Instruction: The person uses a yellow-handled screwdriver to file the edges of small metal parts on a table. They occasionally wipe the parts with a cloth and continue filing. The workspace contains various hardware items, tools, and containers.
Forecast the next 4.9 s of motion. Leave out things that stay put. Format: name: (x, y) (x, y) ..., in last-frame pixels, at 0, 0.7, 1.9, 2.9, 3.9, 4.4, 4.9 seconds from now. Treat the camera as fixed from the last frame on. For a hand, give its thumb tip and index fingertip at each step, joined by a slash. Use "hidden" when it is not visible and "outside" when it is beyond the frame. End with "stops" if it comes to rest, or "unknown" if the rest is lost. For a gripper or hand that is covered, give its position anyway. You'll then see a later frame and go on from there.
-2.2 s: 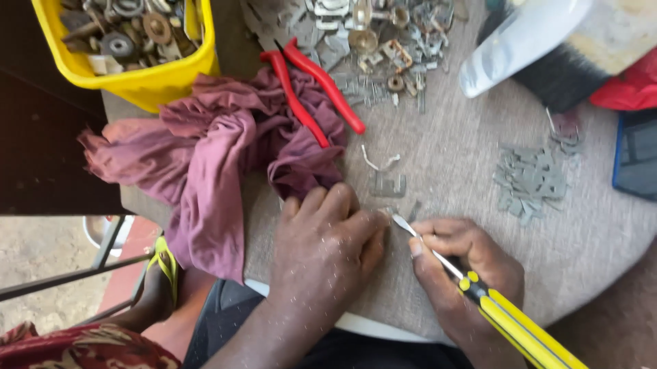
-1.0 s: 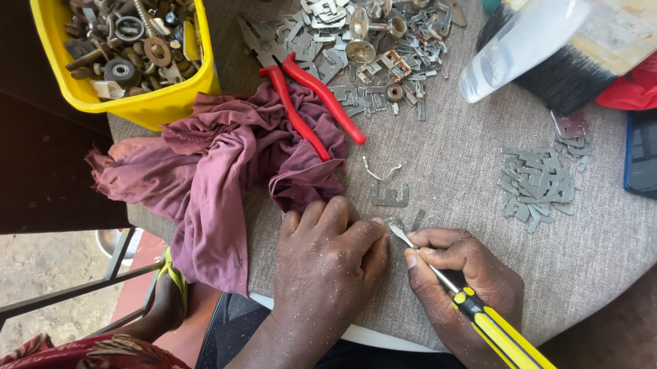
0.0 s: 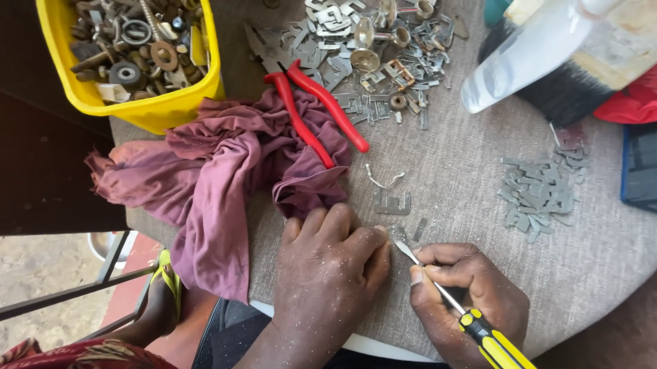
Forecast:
yellow and black screwdriver: (475, 327) (477, 325) (486, 326) (483, 319) (494, 321) (487, 323) (484, 317)
left hand: (387, 236)/(373, 247) (387, 238)/(375, 247) (405, 244)/(382, 266) (410, 247)/(386, 269) (407, 245)/(386, 266) (410, 249)/(389, 272) (413, 248)/(391, 269)
right hand: (413, 270)/(425, 279) (412, 269)/(426, 280) (424, 272)/(434, 276) (423, 268)/(433, 272) (427, 267)/(440, 277) (426, 270)/(434, 275) (423, 268)/(429, 268)

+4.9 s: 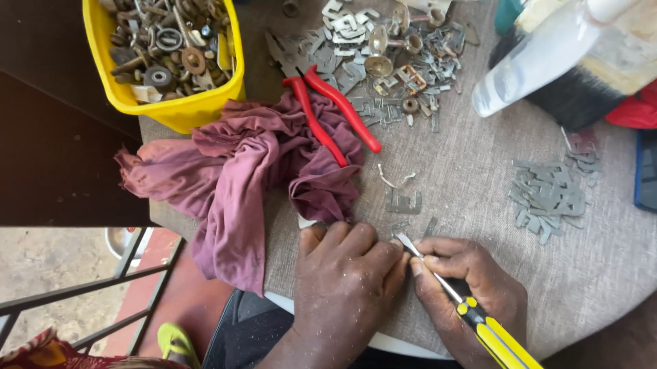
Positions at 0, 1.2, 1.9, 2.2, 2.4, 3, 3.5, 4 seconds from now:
yellow and black screwdriver: (474, 315) (472, 318) (546, 322) (516, 324) (502, 322) (507, 311) (503, 307) (565, 317)
small flat metal plate: (398, 231) (391, 231) (394, 230) (393, 253) (394, 245) (395, 243) (391, 244) (402, 239)
left hand: (407, 246)/(386, 267) (401, 244)/(381, 265) (403, 243)/(381, 251) (388, 253)/(386, 257) (379, 254)/(379, 256) (373, 261)/(376, 265) (370, 256)/(378, 257) (411, 256)/(368, 249)
right hand: (417, 266)/(423, 266) (411, 269)/(420, 274) (465, 263)/(486, 266) (443, 270)/(456, 277) (428, 268)/(443, 276) (429, 270)/(442, 278) (426, 265)/(436, 276) (479, 261)/(498, 264)

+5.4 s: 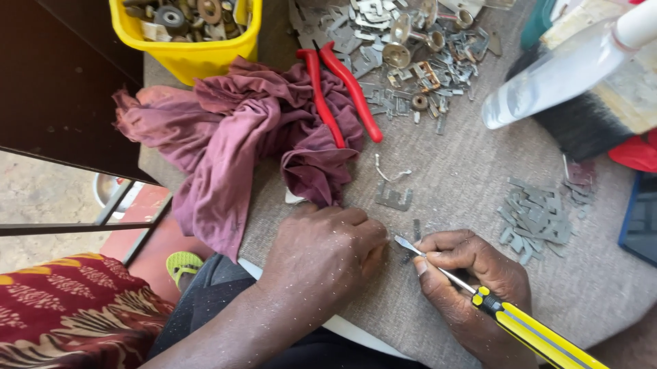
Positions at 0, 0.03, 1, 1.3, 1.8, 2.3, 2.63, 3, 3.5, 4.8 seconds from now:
yellow and black screwdriver: (492, 305) (491, 305) (550, 333) (504, 323) (494, 312) (486, 306) (525, 323) (565, 322) (553, 327) (494, 308)
small flat metal plate: (392, 238) (394, 240) (421, 239) (412, 237) (408, 234) (409, 242) (408, 237) (406, 229) (418, 230) (404, 223)
left hand: (378, 243)/(364, 252) (378, 243)/(364, 252) (405, 237)/(396, 243) (392, 252)/(382, 266) (392, 256)/(380, 266) (388, 262)/(376, 266) (391, 260)/(382, 261) (405, 255)/(386, 253) (421, 245)/(403, 244) (394, 237)/(402, 227)
right hand: (418, 265)/(427, 264) (418, 263)/(425, 263) (471, 267)/(489, 273) (433, 267)/(447, 275) (427, 259)/(437, 269) (421, 253)/(429, 259) (448, 256)/(456, 259) (490, 254)/(508, 259) (479, 272)/(490, 268) (431, 256)/(442, 261)

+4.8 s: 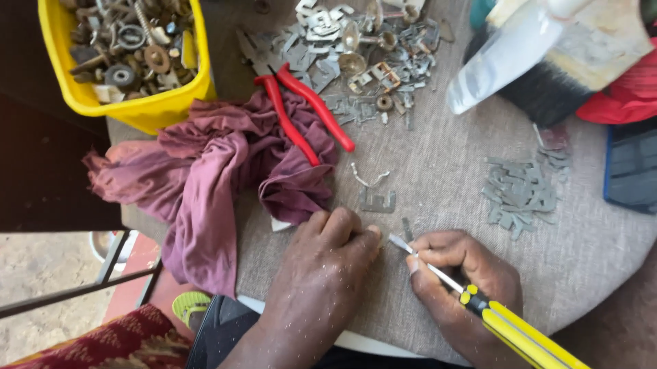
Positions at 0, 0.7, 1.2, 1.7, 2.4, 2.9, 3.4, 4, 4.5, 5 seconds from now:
yellow and black screwdriver: (478, 303) (505, 312) (552, 329) (516, 340) (476, 326) (468, 319) (475, 333) (457, 343) (467, 335) (464, 317)
small flat metal plate: (379, 235) (384, 233) (401, 235) (388, 252) (385, 245) (387, 246) (380, 246) stops
left hand: (372, 251)/(377, 240) (381, 249)/(376, 251) (382, 241)/(391, 214) (372, 249)/(370, 248) (372, 273)/(370, 266) (381, 277)/(371, 276) (374, 271)/(367, 269) (374, 273)/(366, 269) (363, 272)/(366, 264) (370, 271)/(364, 267)
right hand: (411, 262)/(421, 266) (430, 268)/(436, 270) (470, 271)/(487, 272) (436, 289)/(449, 295) (413, 275)/(424, 283) (410, 267)/(418, 273) (409, 278)/(421, 290) (398, 284)/(411, 291) (405, 280)/(418, 293) (404, 263)/(414, 271)

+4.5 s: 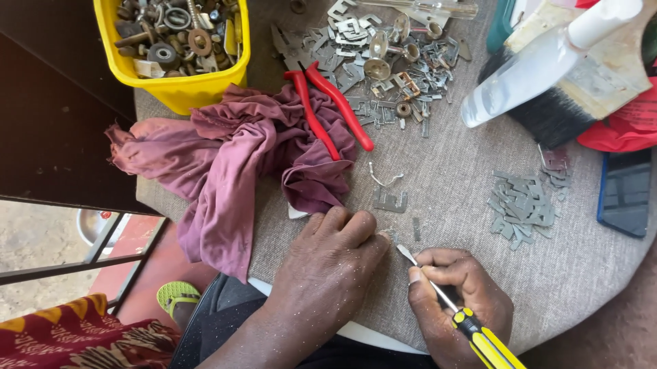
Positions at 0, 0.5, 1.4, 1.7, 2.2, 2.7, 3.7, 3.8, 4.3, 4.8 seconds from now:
yellow and black screwdriver: (469, 325) (468, 308) (476, 331) (481, 326) (472, 322) (501, 327) (485, 324) (487, 324) (495, 332) (539, 342)
small flat metal plate: (388, 236) (391, 236) (393, 251) (395, 250) (393, 246) (391, 259) (388, 250) (387, 249) (390, 251) (394, 264)
left hand: (372, 260)/(375, 253) (379, 259)/(373, 255) (379, 274)/(373, 271) (379, 269)/(376, 266) (383, 272)/(378, 264) (380, 273)/(385, 274) (386, 287)/(388, 266) (385, 290)/(388, 265) (388, 300)/(397, 267) (398, 282)/(381, 283)
right hand: (412, 271)/(424, 283) (413, 254)/(422, 262) (419, 278)/(428, 284) (420, 274)/(430, 286) (416, 268)/(427, 280) (430, 281)/(442, 287) (420, 283)/(429, 287) (421, 281)/(430, 287) (427, 286)/(431, 292) (462, 282)/(479, 286)

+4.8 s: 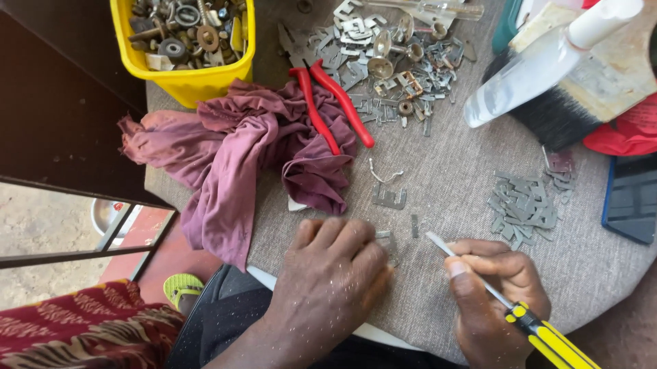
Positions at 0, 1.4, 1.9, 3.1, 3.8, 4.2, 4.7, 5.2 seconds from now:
yellow and black screwdriver: (527, 322) (469, 303) (460, 291) (446, 291) (442, 299) (455, 304) (446, 290) (444, 288)
small flat metal plate: (386, 243) (384, 229) (385, 230) hidden hidden hidden hidden hidden
left hand: (389, 260)/(373, 261) (367, 271)/(371, 262) (369, 270)/(373, 265) (367, 269)/(366, 266) (369, 269)/(366, 267) (369, 270)/(363, 269) (365, 270)/(363, 267) (377, 264)/(365, 266)
right hand: (453, 264)/(470, 268) (402, 256)/(415, 262) (401, 245)/(409, 249) (395, 243)/(401, 249) (392, 250)/(399, 251) (399, 252)/(406, 258) (394, 244)/(402, 248) (395, 243)/(400, 245)

